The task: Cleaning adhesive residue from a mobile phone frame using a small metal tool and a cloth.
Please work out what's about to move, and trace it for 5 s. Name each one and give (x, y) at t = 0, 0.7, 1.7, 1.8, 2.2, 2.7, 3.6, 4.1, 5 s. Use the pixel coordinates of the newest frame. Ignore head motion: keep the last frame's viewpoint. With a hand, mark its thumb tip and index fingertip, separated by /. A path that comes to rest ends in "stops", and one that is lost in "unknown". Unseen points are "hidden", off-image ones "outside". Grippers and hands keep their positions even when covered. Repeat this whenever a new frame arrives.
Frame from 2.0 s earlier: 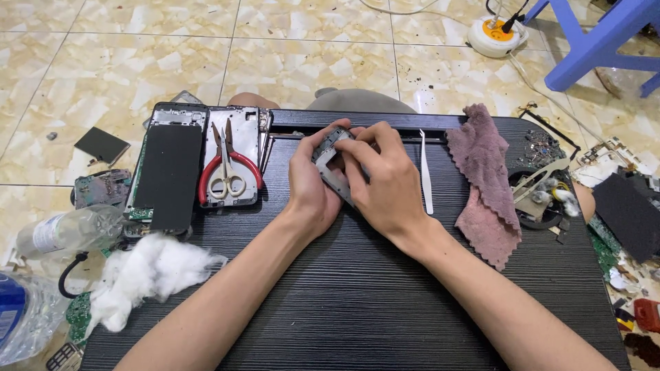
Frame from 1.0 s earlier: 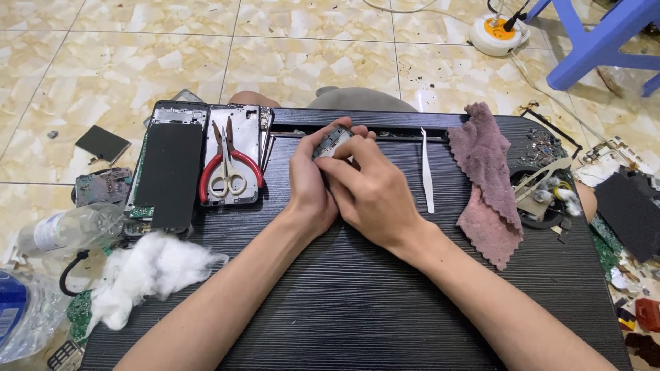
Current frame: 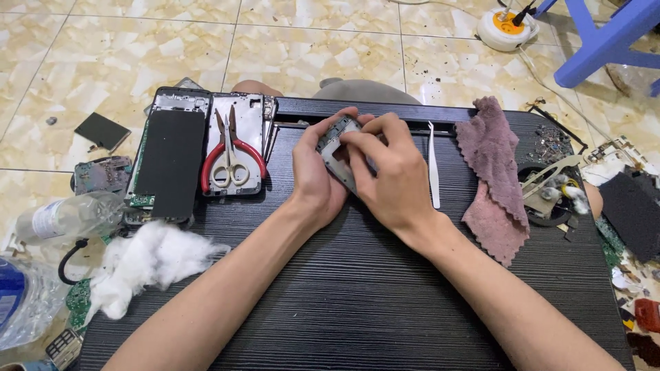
gray metal phone frame: (343, 161) (338, 156) (341, 164) (339, 162) (339, 160) (336, 140) (337, 156) (335, 148) (336, 145)
right hand: (354, 142)/(342, 139) (342, 157)/(332, 153) (351, 150)/(339, 146) (346, 152)/(336, 148) (347, 151)/(337, 148) (335, 158)/(324, 153) (347, 156)/(335, 152) (341, 163)/(329, 157) (337, 164)/(326, 159)

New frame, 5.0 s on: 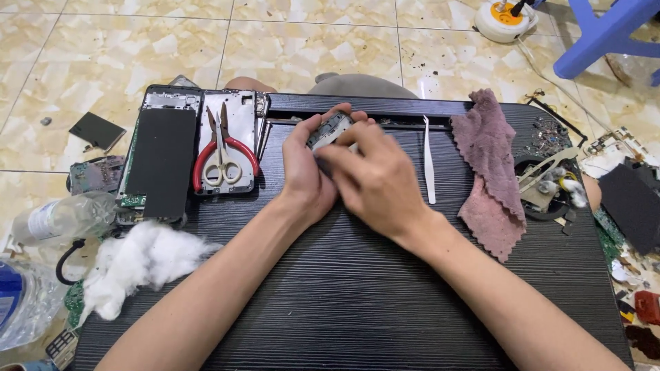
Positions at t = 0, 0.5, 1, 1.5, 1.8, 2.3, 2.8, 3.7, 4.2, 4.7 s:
gray metal phone frame: (329, 140) (327, 142) (351, 171) (350, 175) (352, 181) (352, 180) (352, 184) (347, 178) (350, 180) (349, 183)
left hand: (316, 118)/(349, 107) (314, 117)/(347, 105) (317, 116)/(349, 104) (318, 115)/(350, 108) (311, 110)/(353, 109) (316, 116)/(349, 110) (330, 108)/(354, 109) (309, 107)/(360, 113) stops
right hand: (330, 160)/(318, 155) (332, 154)/(319, 150) (352, 133)/(346, 129) (344, 138)/(340, 139) (355, 135)/(350, 134) (353, 139)/(350, 137) (360, 135)/(354, 135) (348, 133)/(341, 131) (352, 130)/(346, 130) (355, 140)/(350, 138)

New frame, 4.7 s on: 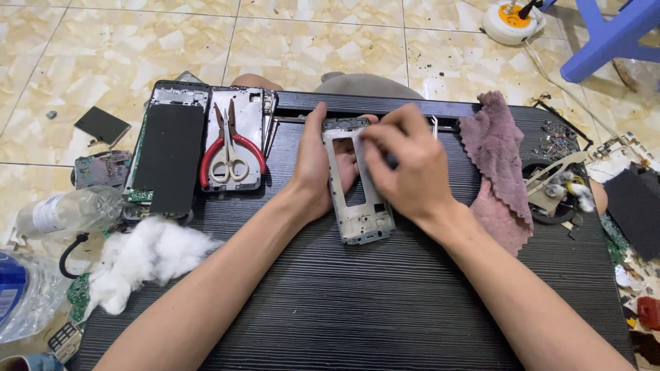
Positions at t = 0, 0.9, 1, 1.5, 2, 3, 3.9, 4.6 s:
right hand: (366, 138)/(361, 137) (365, 134)/(358, 133) (362, 137)/(354, 136) (372, 125)/(361, 126) (364, 136)/(355, 133) (363, 137)/(354, 133) (368, 140)/(359, 140) (368, 140)/(360, 139)

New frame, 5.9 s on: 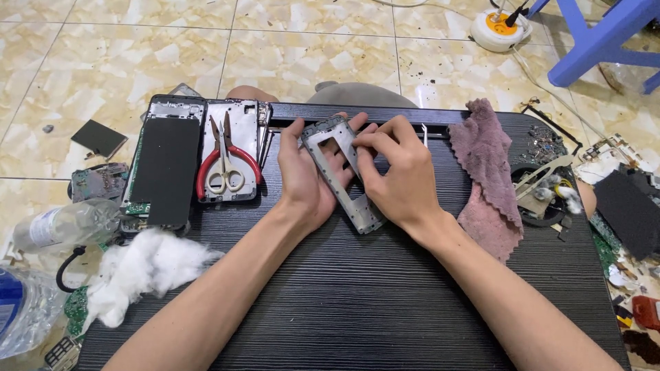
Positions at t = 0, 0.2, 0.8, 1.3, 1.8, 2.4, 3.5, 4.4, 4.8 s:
gray metal phone frame: (343, 174) (339, 171) (334, 171) stops
left hand: (295, 121)/(345, 116) (288, 114)/(352, 113) stops
right hand: (365, 145)/(355, 145) (357, 146)/(347, 145) (350, 159)/(342, 157) (350, 159)/(343, 156) (351, 157)/(342, 157) (355, 148)/(348, 149) (346, 163)/(336, 161) (353, 160)/(343, 158) (362, 147)/(352, 150)

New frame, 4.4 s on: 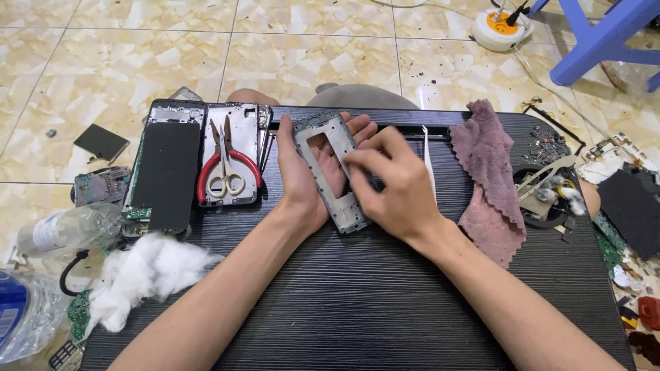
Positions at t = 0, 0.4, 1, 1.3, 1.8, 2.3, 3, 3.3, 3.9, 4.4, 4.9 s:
left hand: (281, 118)/(348, 112) (283, 117)/(350, 109) (284, 119)/(349, 111) (283, 118)/(349, 110) (282, 119)/(348, 109) (283, 121)/(347, 110) (282, 118)/(349, 111) (282, 119)/(350, 112) (301, 126)/(350, 111) (286, 118)/(351, 113) (285, 117)/(352, 113)
right hand: (353, 162)/(343, 161) (362, 150)/(351, 152) (358, 159)/(350, 161) (350, 166)/(340, 166) (349, 171)/(339, 171) (348, 165)/(338, 164) (354, 164)/(348, 166) (363, 152)/(354, 154) (348, 167)/(340, 167) (351, 161)/(342, 162) (355, 156)/(348, 157)

